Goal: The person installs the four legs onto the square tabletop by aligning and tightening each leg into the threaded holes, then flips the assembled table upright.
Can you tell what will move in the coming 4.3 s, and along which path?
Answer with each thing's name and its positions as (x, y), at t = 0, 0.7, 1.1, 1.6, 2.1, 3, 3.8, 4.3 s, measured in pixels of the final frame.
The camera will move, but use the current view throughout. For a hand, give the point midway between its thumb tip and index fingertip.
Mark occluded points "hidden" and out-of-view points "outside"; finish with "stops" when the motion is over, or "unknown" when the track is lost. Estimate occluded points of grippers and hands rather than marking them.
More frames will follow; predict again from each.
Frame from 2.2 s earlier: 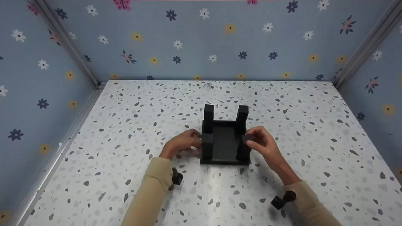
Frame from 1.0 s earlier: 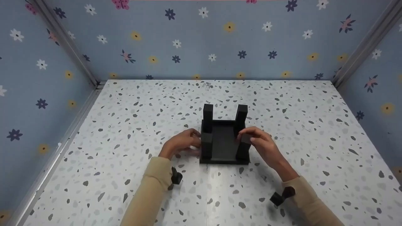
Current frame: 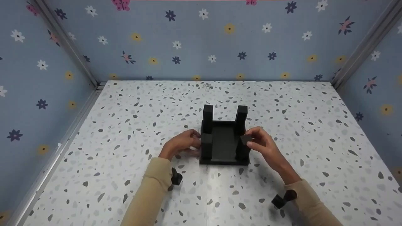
right hand: (242, 136) (244, 135) (242, 133) (241, 135) (242, 134) (240, 138) (241, 137) (249, 125)

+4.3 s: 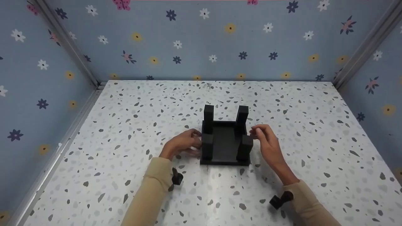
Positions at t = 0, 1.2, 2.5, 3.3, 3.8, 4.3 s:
black square table with attached legs: (225, 143) (225, 143) (227, 134) (230, 135) (233, 124) (235, 122)
black square table leg: (245, 148) (245, 148) (248, 150) (250, 159) (250, 158) (249, 149)
left hand: (197, 138) (197, 137) (201, 125) (203, 127) (203, 119) (204, 118)
right hand: (249, 126) (243, 129) (246, 123) (247, 127) (253, 119) (257, 121)

